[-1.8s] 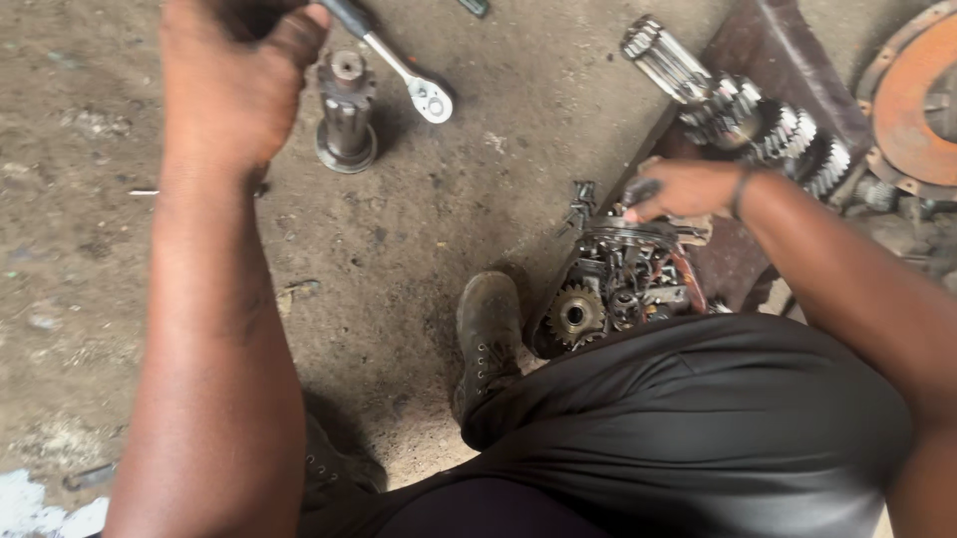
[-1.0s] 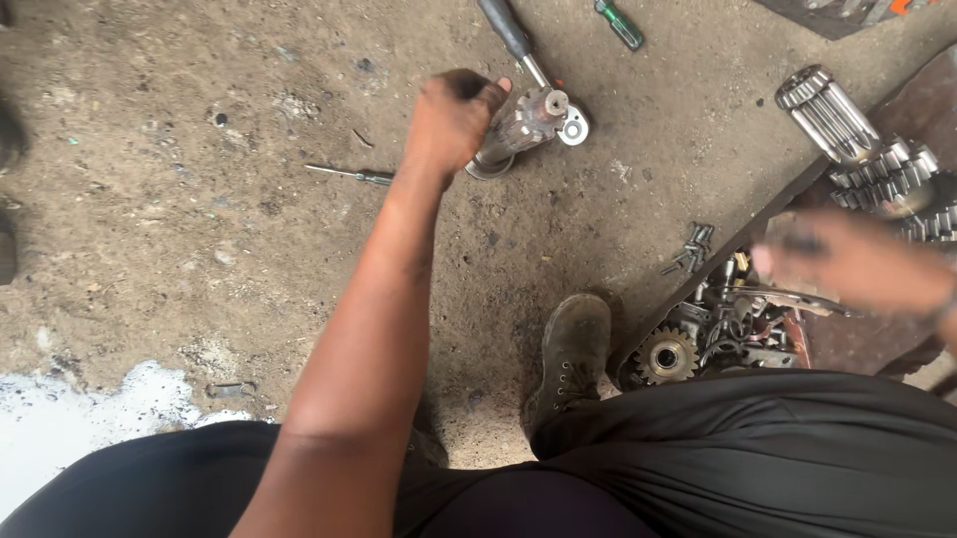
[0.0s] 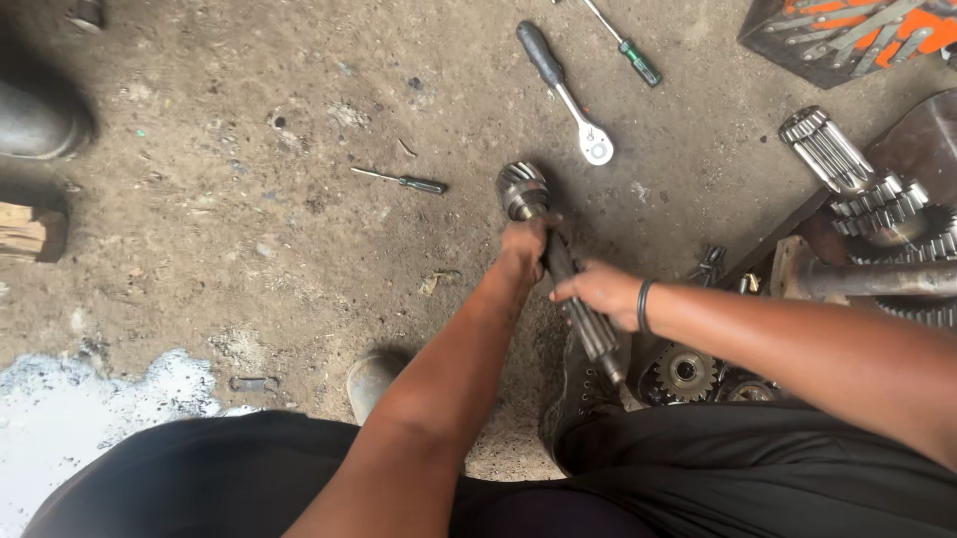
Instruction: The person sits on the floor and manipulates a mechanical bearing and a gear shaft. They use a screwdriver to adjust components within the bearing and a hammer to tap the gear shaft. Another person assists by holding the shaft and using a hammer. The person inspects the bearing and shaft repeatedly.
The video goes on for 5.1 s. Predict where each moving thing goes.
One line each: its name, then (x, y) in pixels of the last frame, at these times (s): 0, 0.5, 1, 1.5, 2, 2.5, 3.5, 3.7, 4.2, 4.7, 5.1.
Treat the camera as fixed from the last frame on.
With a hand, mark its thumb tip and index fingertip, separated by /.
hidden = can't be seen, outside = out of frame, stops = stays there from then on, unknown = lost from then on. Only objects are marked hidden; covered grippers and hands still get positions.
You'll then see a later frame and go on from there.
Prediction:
splined steel gear shaft: (558, 262) (542, 156) (568, 85) (572, 88) (534, 78) (530, 75) (541, 86) (555, 89) (577, 100) (571, 107) (592, 140)
left hand: (556, 219)/(551, 223) (561, 172)/(553, 157) (577, 132)/(577, 100) (556, 132)/(554, 86) (489, 97)/(501, 58) (479, 91)/(490, 53) (501, 116)/(506, 61) (520, 133)/(517, 69) (547, 154)/(530, 112) (542, 157)/(522, 110) (517, 98)/(507, 68)
right hand: (555, 296)/(561, 289) (562, 211)/(557, 194) (576, 135)/(589, 52) (560, 145)/(573, 55) (579, 97)/(559, 57) (570, 103)/(549, 54) (559, 113)/(565, 2) (554, 128)/(579, 7) (611, 147)/(571, 24) (576, 121)/(557, 37) (576, 52)/outside

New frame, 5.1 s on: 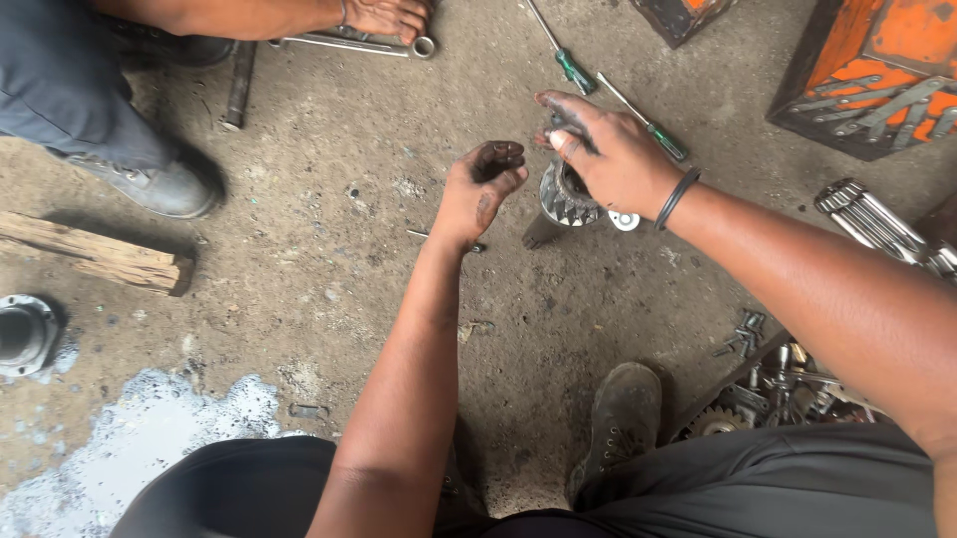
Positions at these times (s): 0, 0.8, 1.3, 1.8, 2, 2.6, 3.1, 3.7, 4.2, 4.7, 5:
splined steel gear shaft: (565, 200) (562, 161) (548, 168) (556, 172) (558, 174) (579, 213) (581, 204) (574, 192) (578, 182) stops
left hand: (524, 171)/(519, 148) (559, 149)/(550, 96) (539, 150)/(546, 115) (546, 144)/(558, 120) (552, 148)/(562, 116) (577, 176)/(566, 157) (569, 320)/(550, 308) (609, 287)/(609, 220) (598, 266)/(606, 212) (595, 276)/(607, 222) (596, 286)/(591, 247)
right hand: (555, 135)/(546, 96) (561, 76)/(542, 53) (630, 111)/(612, 126) (620, 253)/(625, 255) (585, 274)/(611, 246) (600, 194)/(629, 183) (605, 192)/(633, 193) (608, 181)/(627, 196) (607, 170)/(638, 154) (603, 174)/(628, 166) (597, 166)/(625, 165)

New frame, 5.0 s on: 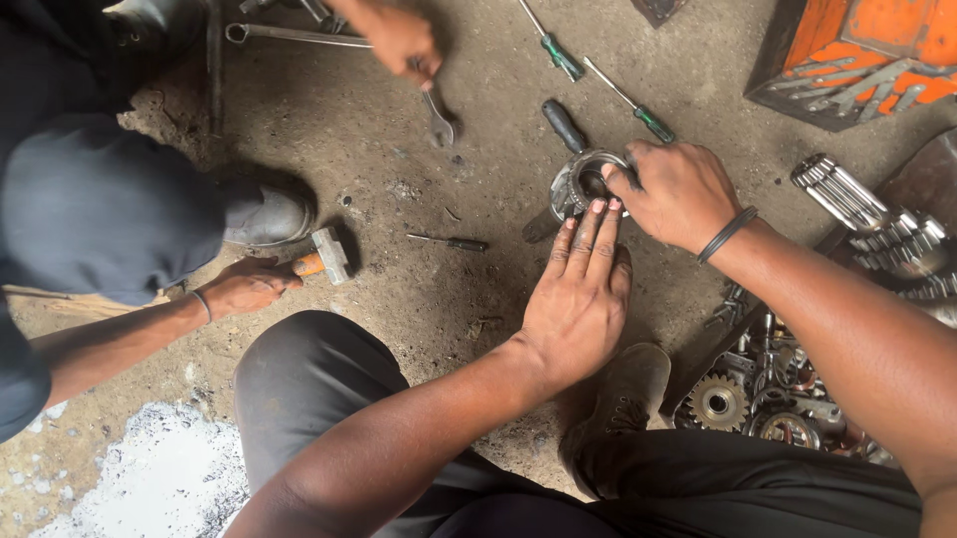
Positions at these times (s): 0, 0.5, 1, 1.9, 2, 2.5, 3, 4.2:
splined steel gear shaft: (585, 187) (591, 186) (589, 193) (566, 192) (565, 191) (565, 197) stops
left hand: (618, 294)/(609, 253) (611, 290)/(601, 257) (613, 297)/(600, 269) (611, 297)/(606, 264) (611, 296)/(603, 267) (608, 300)/(598, 270) (602, 299)/(593, 271) (599, 293)/(590, 274)
right hand: (609, 170)/(635, 163) (613, 176)/(641, 180) (611, 187)/(641, 185) (592, 173)/(613, 176) (589, 174)/(610, 177) (591, 176)/(609, 185) (592, 183)/(620, 193) (581, 187)/(604, 198)

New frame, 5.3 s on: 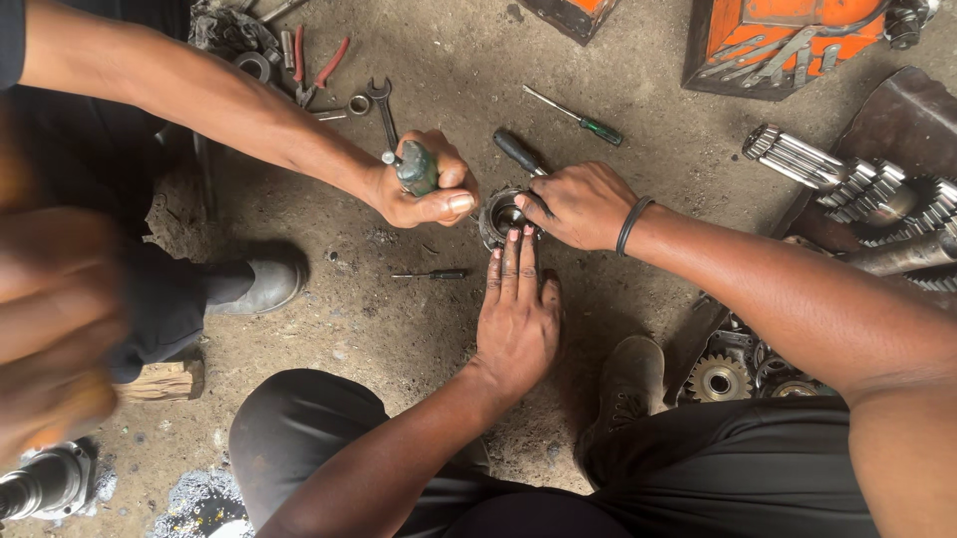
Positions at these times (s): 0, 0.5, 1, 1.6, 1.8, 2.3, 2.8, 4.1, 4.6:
left hand: (552, 298)/(543, 278) (552, 298)/(543, 276) (550, 299)/(542, 275) (565, 307)/(555, 287) (571, 311)/(561, 289) (572, 308)/(561, 291) (581, 325)/(575, 288) (578, 318)/(560, 288) (578, 321)/(559, 283)
right hand: (520, 201)/(548, 206) (520, 202)/(548, 206) (515, 201)/(542, 203) (533, 218)/(556, 204) (539, 213)/(550, 195) (535, 214)/(565, 208) stops

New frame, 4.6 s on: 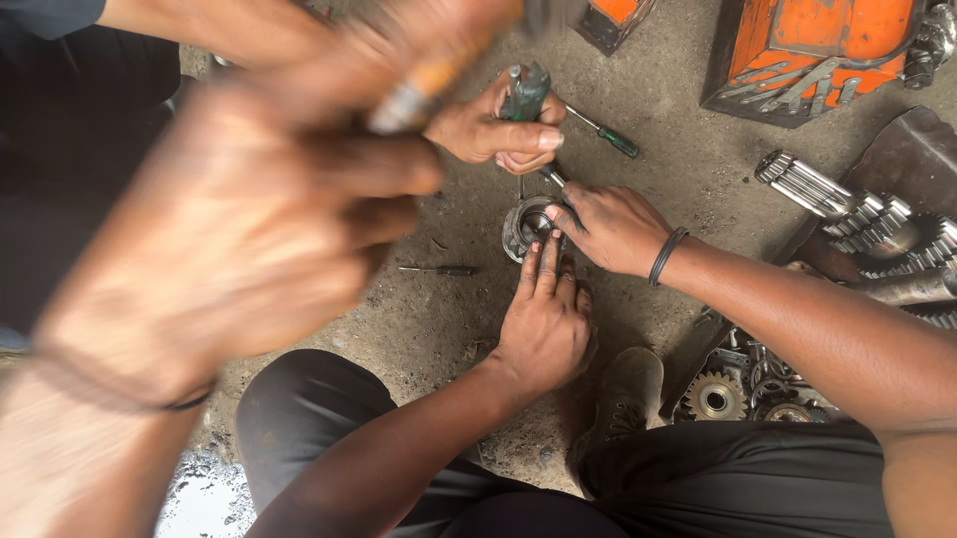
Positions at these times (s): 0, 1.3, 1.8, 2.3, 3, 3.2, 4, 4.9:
splined steel gear shaft: (531, 227) (536, 219) (537, 221) (536, 221) (527, 227) (529, 226) (509, 205) (468, 190)
left hand: (590, 324)/(572, 286) (583, 323)/(569, 287) (579, 321)/(567, 287) (577, 317)/(568, 285) (577, 313)/(566, 280) (587, 324)/(574, 286) (505, 207)/(500, 183) (399, 141)/(445, 139)
right hand: (550, 213)/(577, 210) (547, 214)/(576, 211) (546, 214)/(576, 211) (545, 215)/(572, 210) (541, 213)/(565, 210) (542, 212)/(565, 206) (513, 253)/(545, 200) (492, 236)/(501, 203)

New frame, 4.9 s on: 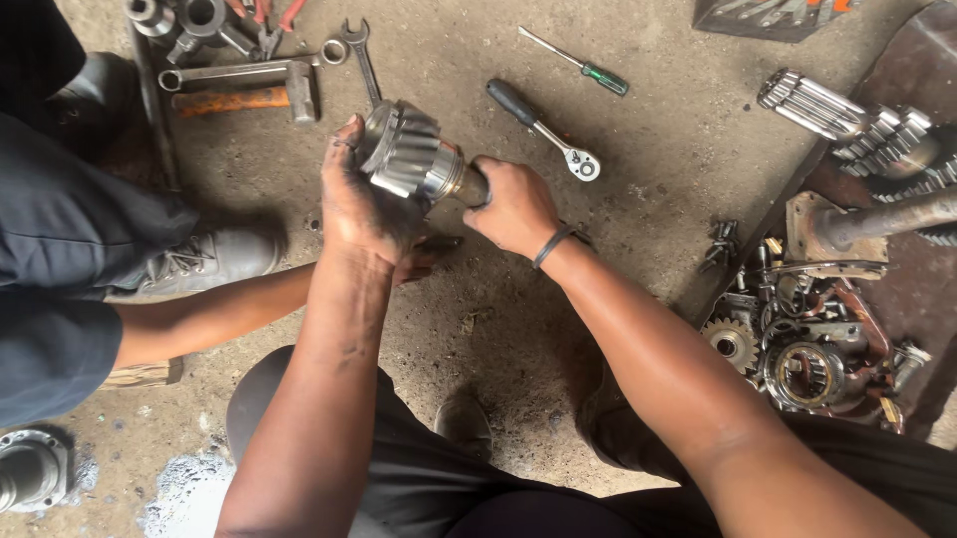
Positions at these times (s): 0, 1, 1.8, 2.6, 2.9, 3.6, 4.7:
splined steel gear shaft: (434, 167) (692, 274) outside (916, 377) (904, 385) stops
steel bearing race ring: hidden (563, 223) (582, 223) (560, 224) (553, 216) (534, 219) (663, 282)
left hand: (349, 122)/(402, 114) (564, 231)/(553, 224) (596, 235)/(585, 227) (569, 249)/(555, 239) (542, 232)/(526, 226) (505, 238)/(508, 228) (632, 266)/(634, 268)
right hand: (472, 213)/(477, 177) (658, 252)/(658, 257) outside (854, 405)/(890, 398) (891, 398)/(907, 406) (779, 355)/(793, 350) (754, 381)/(772, 383)

